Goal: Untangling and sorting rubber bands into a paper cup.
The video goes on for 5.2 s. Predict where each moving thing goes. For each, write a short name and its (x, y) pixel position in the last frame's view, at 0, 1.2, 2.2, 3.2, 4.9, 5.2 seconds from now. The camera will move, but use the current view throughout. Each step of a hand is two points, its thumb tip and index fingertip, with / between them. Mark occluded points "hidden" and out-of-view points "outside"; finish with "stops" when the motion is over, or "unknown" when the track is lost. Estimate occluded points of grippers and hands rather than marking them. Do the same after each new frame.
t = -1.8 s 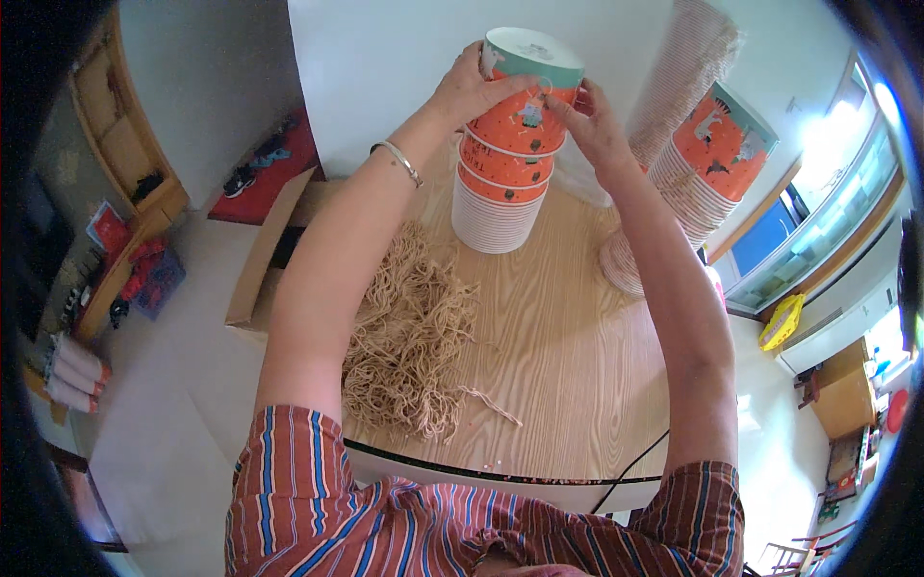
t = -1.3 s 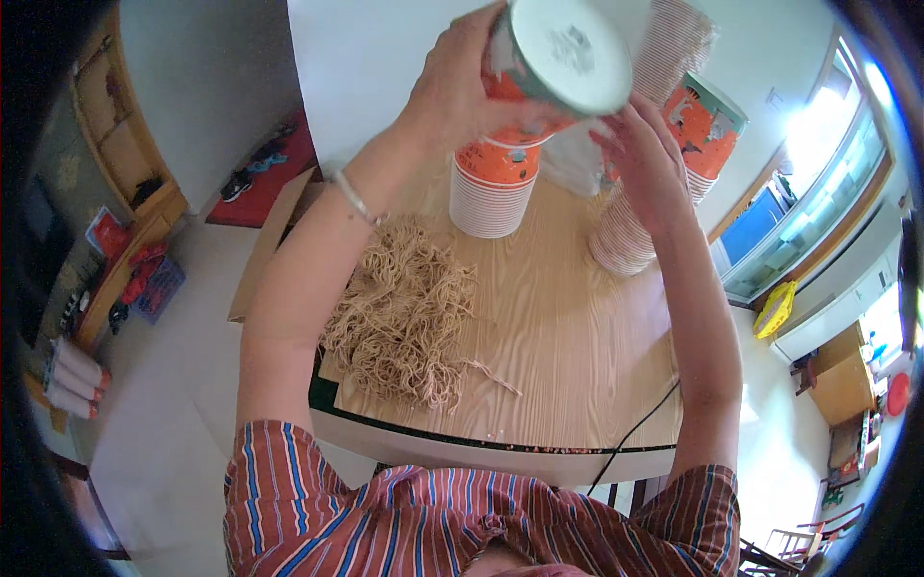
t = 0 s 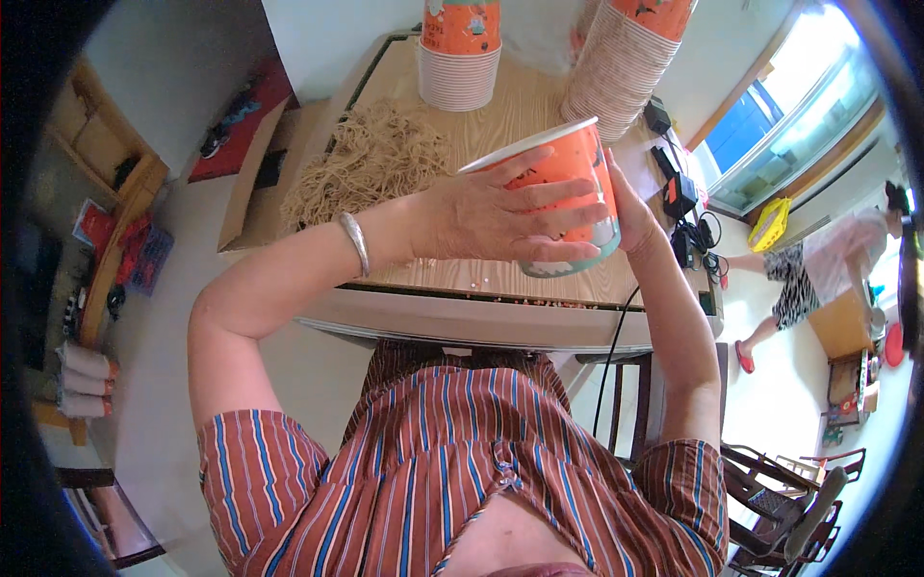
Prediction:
orange and green paper bucket: (556, 195) (553, 225) (546, 205) (553, 199) stops
piece of tan twine: hidden hidden (383, 243) (433, 233) (541, 201) (542, 201)
left hand: (532, 237)/(584, 251) (544, 301)/(571, 285) (376, 241)/(372, 234) (408, 240)/(409, 235) (522, 164)/(525, 156) (507, 158)/(509, 149)
right hand: (605, 150)/(554, 158) (582, 182)/(565, 170) (589, 149)/(583, 133) (457, 240)/(460, 241) (539, 173)/(544, 178) (540, 175)/(545, 182)

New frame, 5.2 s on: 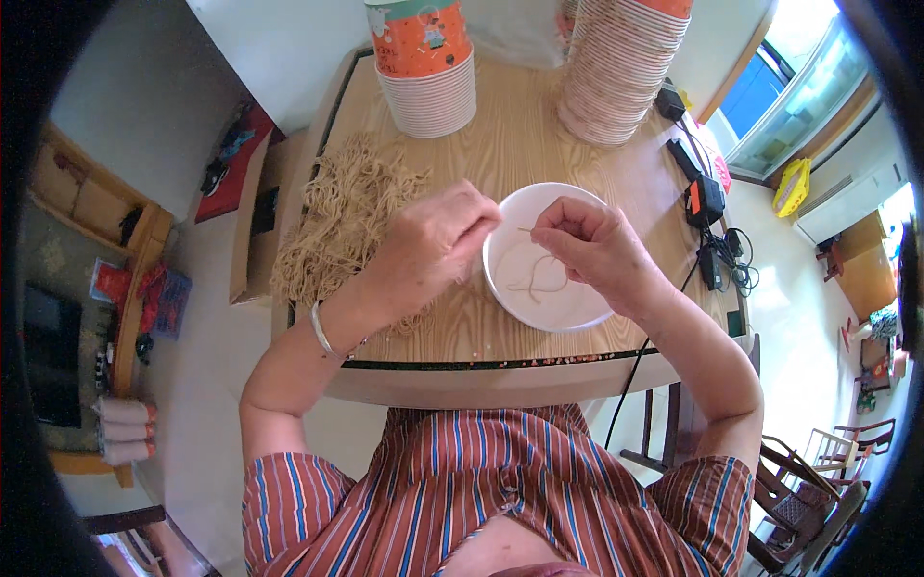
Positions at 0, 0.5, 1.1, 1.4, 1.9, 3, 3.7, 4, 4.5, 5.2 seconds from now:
piece of tan twine: (540, 268) (525, 271) (524, 268) (513, 255) (507, 254) (490, 264) (491, 260) (489, 261) (488, 264) (484, 257)
left hand: (492, 226)/(492, 216) (513, 230)/(500, 241) (502, 242)/(497, 245) (497, 245)/(491, 246) (476, 239)/(481, 231) (467, 274)/(468, 262) (466, 273)/(468, 264) (468, 274)/(471, 265) (471, 272)/(471, 264) (438, 248)/(442, 245)
right hand: (536, 236)/(543, 243) (525, 244)/(528, 246) (522, 243)/(529, 242) (521, 252)/(527, 245) (517, 256)/(525, 255) (502, 267)/(513, 264) (502, 260)/(513, 259) (501, 261)/(510, 262) (499, 264)/(508, 265) (517, 261)/(521, 260)

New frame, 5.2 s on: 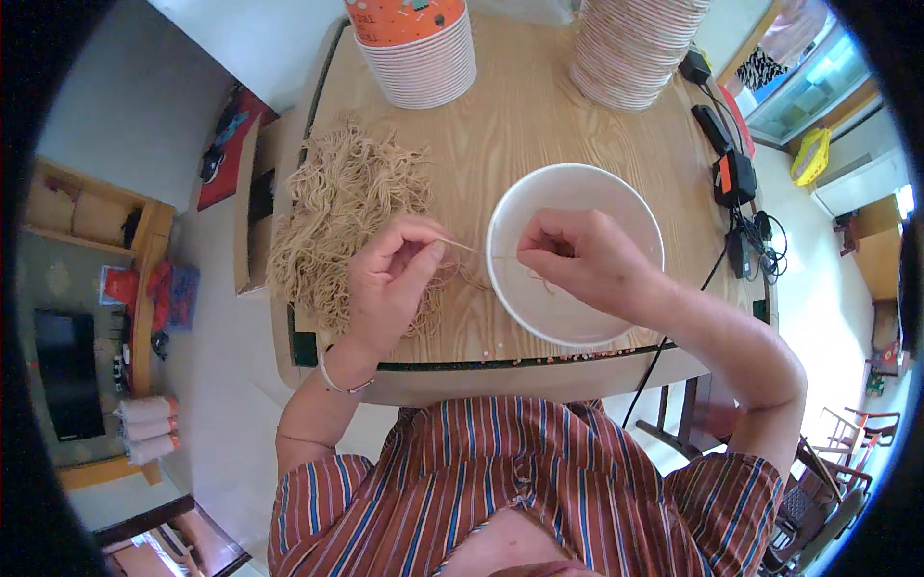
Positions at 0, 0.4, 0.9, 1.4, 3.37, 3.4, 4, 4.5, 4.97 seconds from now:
piece of tan twine: (491, 255) (500, 247) (523, 222) (542, 258) (536, 263) (536, 262) (535, 267) (512, 247) (527, 260)
left hand: (438, 247)/(442, 244) (480, 226)/(493, 214) (524, 214)/(527, 200) (515, 224)/(519, 206) (511, 286)/(518, 275) (510, 288)/(516, 277) (519, 280)/(522, 271) (503, 254)/(498, 251) (505, 242)/(499, 236)
right hand: (529, 259)/(534, 255) (530, 257)/(533, 244) (536, 272)/(522, 245) (529, 237)/(548, 244) (522, 237)/(534, 260) (522, 238)/(533, 261) (517, 238)/(526, 264) (518, 252)/(517, 258) (524, 250)/(535, 243)

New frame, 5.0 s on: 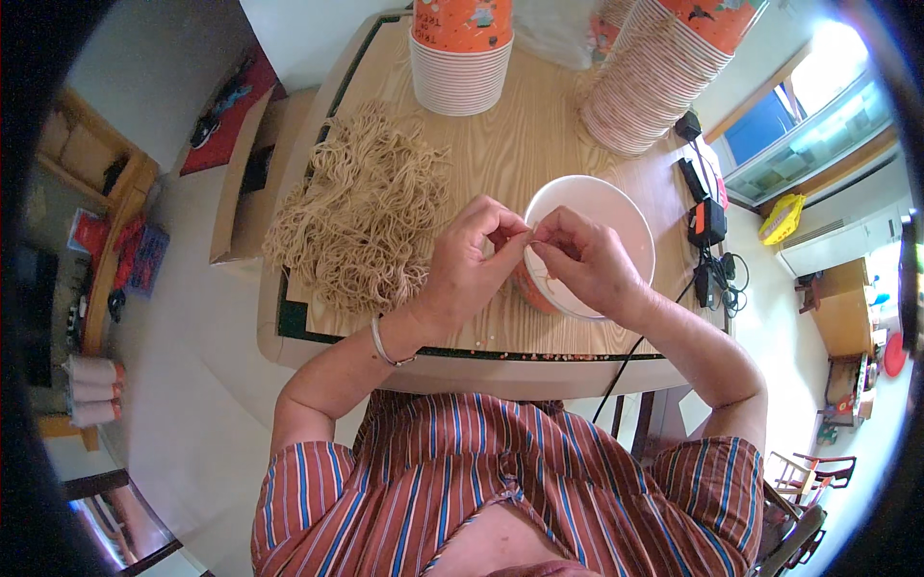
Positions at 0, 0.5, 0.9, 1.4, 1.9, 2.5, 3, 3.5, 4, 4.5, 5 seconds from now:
piece of tan twine: (537, 257) (541, 258) (542, 261) (544, 261) (543, 262) (552, 275) (538, 261) stops
left hand: (522, 238)/(519, 231) (521, 244)/(524, 235) (525, 243)/(525, 234) (524, 245)/(524, 235) (521, 245)/(522, 235) (517, 271)/(531, 251) (517, 240)/(520, 233) (521, 237)/(522, 232) (525, 238)/(527, 233) (523, 237)/(526, 234) (518, 228)/(526, 225)
right hand: (535, 248)/(543, 245) (540, 243)/(545, 240) (540, 244)/(545, 237) (538, 242)/(545, 240) (542, 241)/(541, 246) (549, 240)/(547, 250) (538, 246)/(535, 255) (539, 244)/(538, 225) (542, 239)/(546, 232) (536, 241)/(533, 227) (534, 231)/(539, 227)

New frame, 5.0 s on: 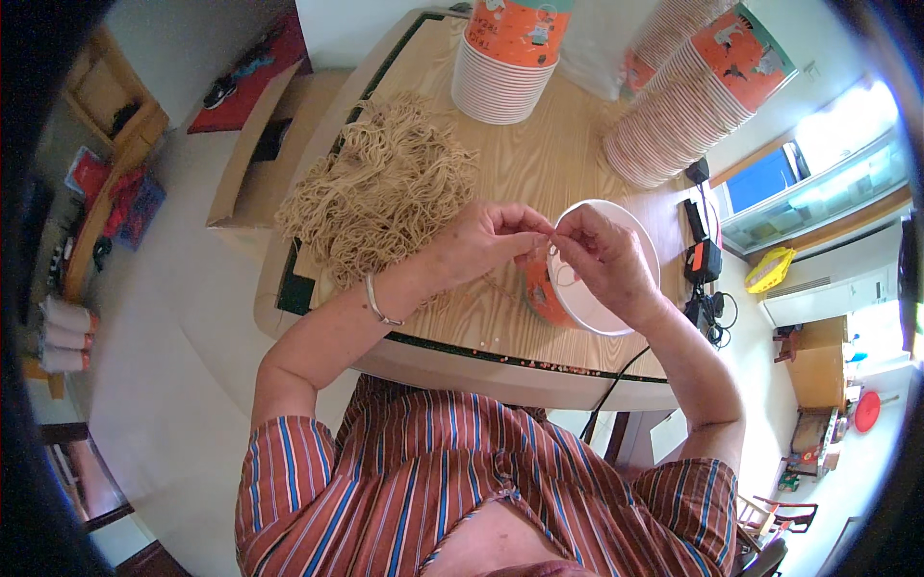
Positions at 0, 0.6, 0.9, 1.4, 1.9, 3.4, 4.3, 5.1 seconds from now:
orange and green paper bucket: (595, 268) (595, 268) (595, 268) (595, 268) (598, 265) (594, 272) (601, 262) (638, 281)
piece of tan twine: (559, 265) (558, 270) (557, 271) (550, 270) (554, 279) (571, 271) (636, 239) (635, 265)
left hand: (543, 238)/(550, 236) (547, 268)/(551, 259) (543, 266)/(541, 259) (542, 275)/(538, 269) (547, 284)/(544, 282) (548, 283)/(548, 274) (543, 307)/(549, 300) (588, 330)/(603, 312)
right hand: (558, 242)/(563, 240) (552, 247)/(559, 243) (550, 248)/(556, 245) (547, 255)/(555, 253) (556, 262)/(562, 259) (590, 258)/(586, 232) (707, 168)/(692, 157) (679, 152)/(656, 128)

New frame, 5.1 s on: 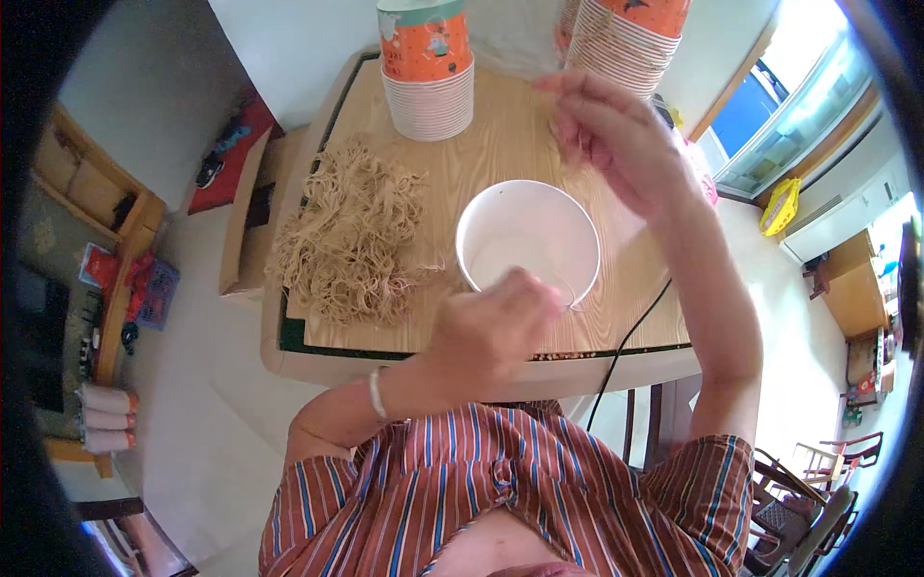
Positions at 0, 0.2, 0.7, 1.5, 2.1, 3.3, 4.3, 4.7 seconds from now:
piece of tan twine: (564, 231) (548, 246) (543, 247) (525, 281) (524, 267) (527, 225) (527, 227) (519, 226)
left hand: (539, 309)/(546, 287) (457, 196)/(459, 179) (514, 225)/(517, 227) (499, 223)/(502, 214) (477, 210)/(473, 203) (518, 211)/(505, 213) (511, 226)/(509, 223) (497, 216)/(500, 211)
right hand: (569, 100)/(540, 88) (546, 183)/(517, 149) (553, 189)/(527, 151) (504, 231)/(493, 201) (521, 225)/(526, 222) (538, 233)/(544, 232) (533, 232)/(539, 228) (530, 233)/(536, 232)

